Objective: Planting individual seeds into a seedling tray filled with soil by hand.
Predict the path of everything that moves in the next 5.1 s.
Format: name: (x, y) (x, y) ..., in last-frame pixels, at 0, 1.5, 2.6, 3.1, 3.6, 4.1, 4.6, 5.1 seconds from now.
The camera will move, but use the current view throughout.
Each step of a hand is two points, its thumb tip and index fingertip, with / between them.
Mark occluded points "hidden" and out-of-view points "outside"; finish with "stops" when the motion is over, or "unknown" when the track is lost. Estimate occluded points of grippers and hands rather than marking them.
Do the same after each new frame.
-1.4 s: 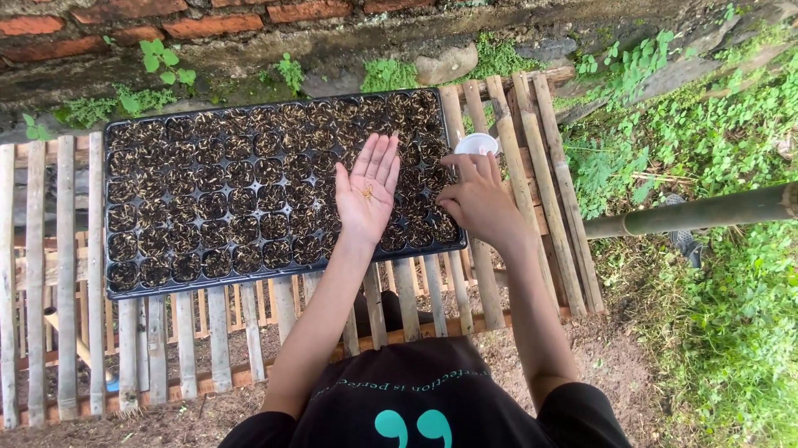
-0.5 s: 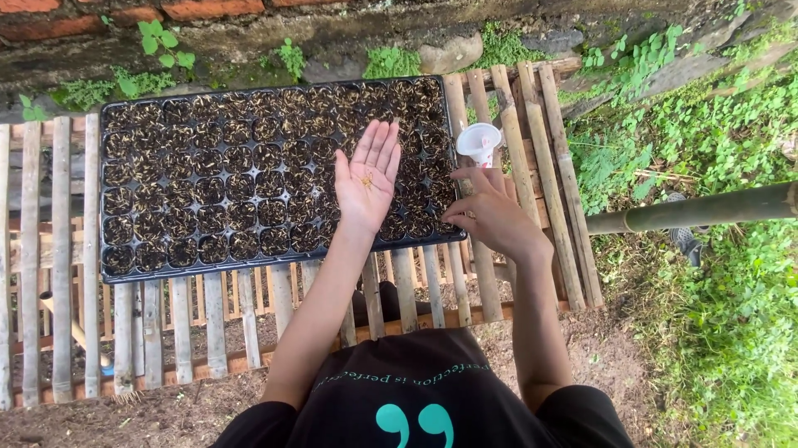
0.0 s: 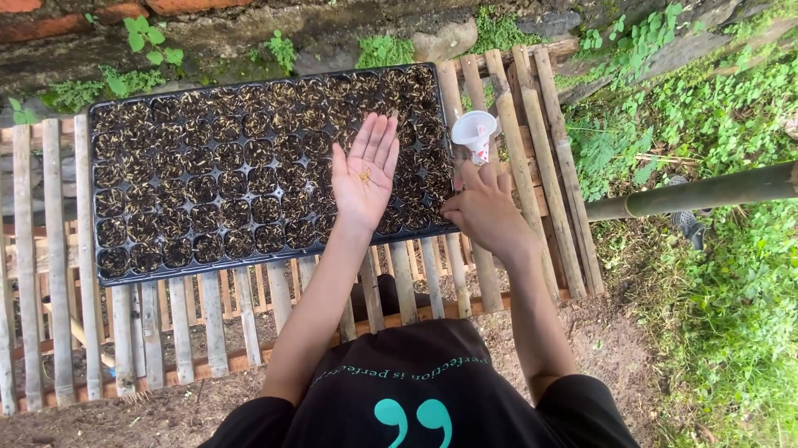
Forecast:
right hand: (445, 220)/(447, 216) (397, 131)/(403, 132) (426, 69)/(426, 71) (414, 78)/(418, 76) (432, 85)/(436, 84) (417, 85)/(418, 82) (417, 102)/(413, 97) (415, 105)/(413, 99)

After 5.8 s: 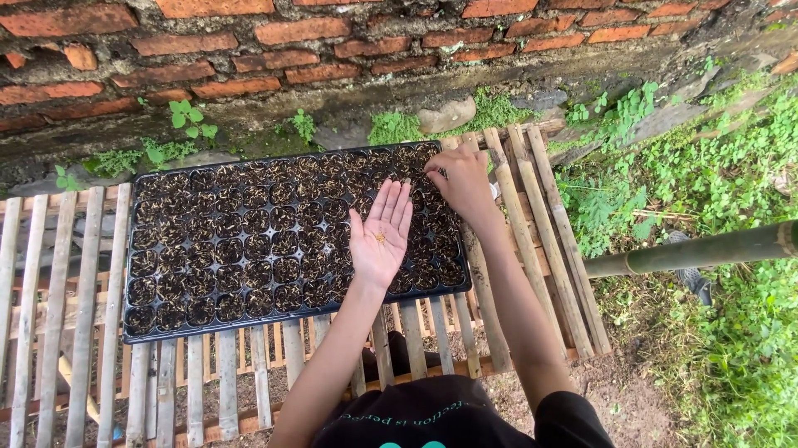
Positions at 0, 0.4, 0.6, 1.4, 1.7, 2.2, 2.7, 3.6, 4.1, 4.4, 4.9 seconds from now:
right hand: (427, 175)/(426, 171) (404, 222)/(402, 212) (389, 246)/(386, 235) (386, 241)/(386, 236) (427, 196)/(426, 197) (437, 198)/(438, 196) (438, 205)/(443, 195) (439, 195)/(441, 193) (394, 239)/(396, 231) (387, 249)/(391, 239) (386, 243)/(389, 237)

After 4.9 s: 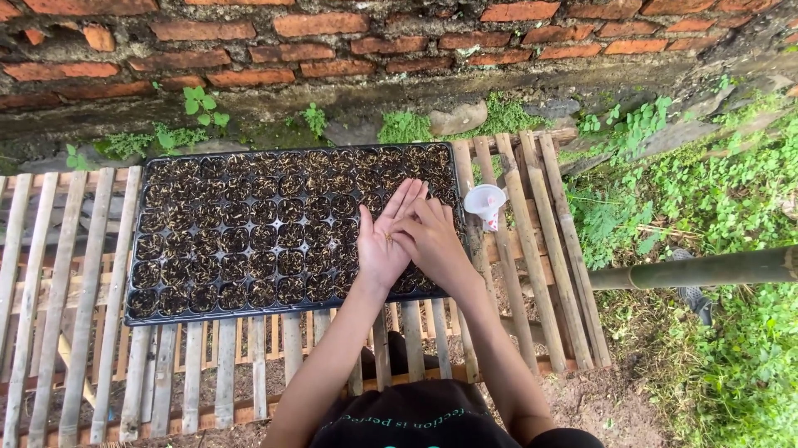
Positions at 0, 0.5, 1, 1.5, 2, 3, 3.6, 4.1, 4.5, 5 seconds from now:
right hand: (392, 241)/(395, 235) (394, 235)/(401, 231) (395, 230)/(405, 227) (451, 224)/(456, 223) (451, 219)/(454, 220) (446, 222)/(447, 220) (444, 216)/(446, 216) (392, 245)/(397, 239) (401, 244)/(403, 238) (457, 244)/(458, 244)

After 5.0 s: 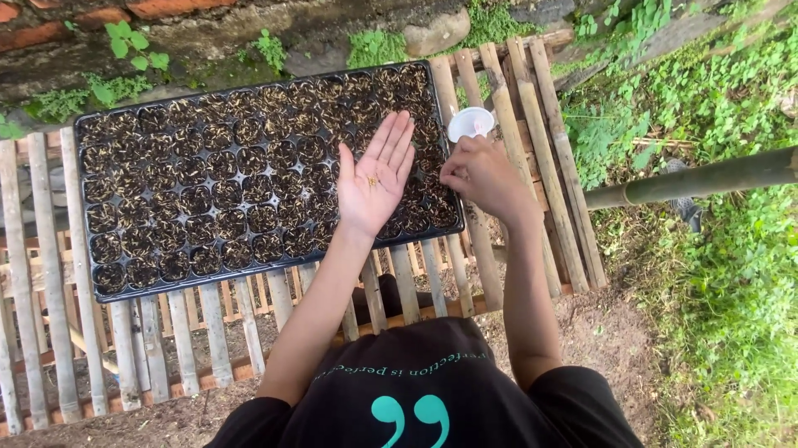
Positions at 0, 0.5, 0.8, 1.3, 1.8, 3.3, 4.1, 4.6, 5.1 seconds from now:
right hand: (442, 180)/(444, 181) (442, 181)/(445, 180) (442, 194)/(441, 181) (435, 188)/(437, 183) (400, 176)/(399, 166) (441, 212)/(443, 212) (445, 209)/(441, 208) (449, 216)/(446, 209) (437, 212)/(436, 211)

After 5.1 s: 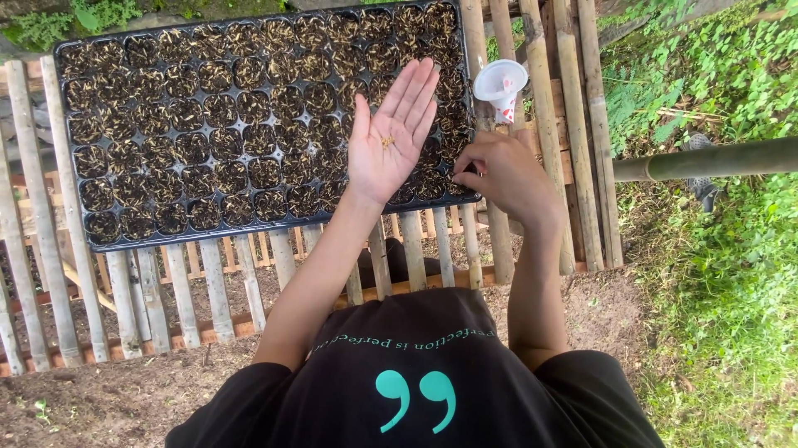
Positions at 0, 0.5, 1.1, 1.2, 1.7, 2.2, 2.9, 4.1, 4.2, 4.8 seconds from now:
small pile of yellow seeds: (387, 142) (387, 140) (384, 140) (384, 141) (383, 140) (456, 53) hidden hidden hidden hidden
left hand: (356, 89)/(415, 63) (357, 88)/(416, 61) (354, 89)/(412, 62) (356, 93)/(408, 62) (351, 91)/(406, 60) outside (513, 1)/outside outside outside (474, 1)/outside
right hand: (456, 176)/(454, 175) (441, 185)/(442, 179) (453, 181)/(453, 181) (453, 181)/(456, 179) (453, 146)/(455, 145) (505, 106)/(540, 66) (529, 110)/(549, 81) (481, 99)/(505, 51) (494, 99)/(505, 61) (487, 104)/(502, 64)

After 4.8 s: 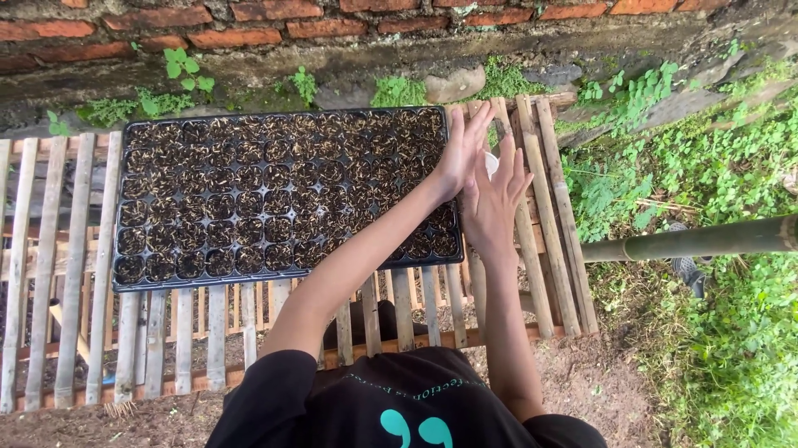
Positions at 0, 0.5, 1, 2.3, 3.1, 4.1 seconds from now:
black seedling tray filled with soil: (288, 197) (288, 197) (288, 197) (288, 197) (302, 200) (290, 214)
left hand: (454, 108)/(489, 97) (466, 111)/(495, 101) (468, 119)/(506, 111) (97, 188)/(111, 169) (120, 193)/(128, 197) (80, 232)/(93, 220)
right hand: (462, 179)/(477, 151) (458, 182)/(471, 149) (454, 186)/(479, 147) (441, 198)/(456, 179) (447, 198)/(458, 204) (485, 188)/(483, 185)

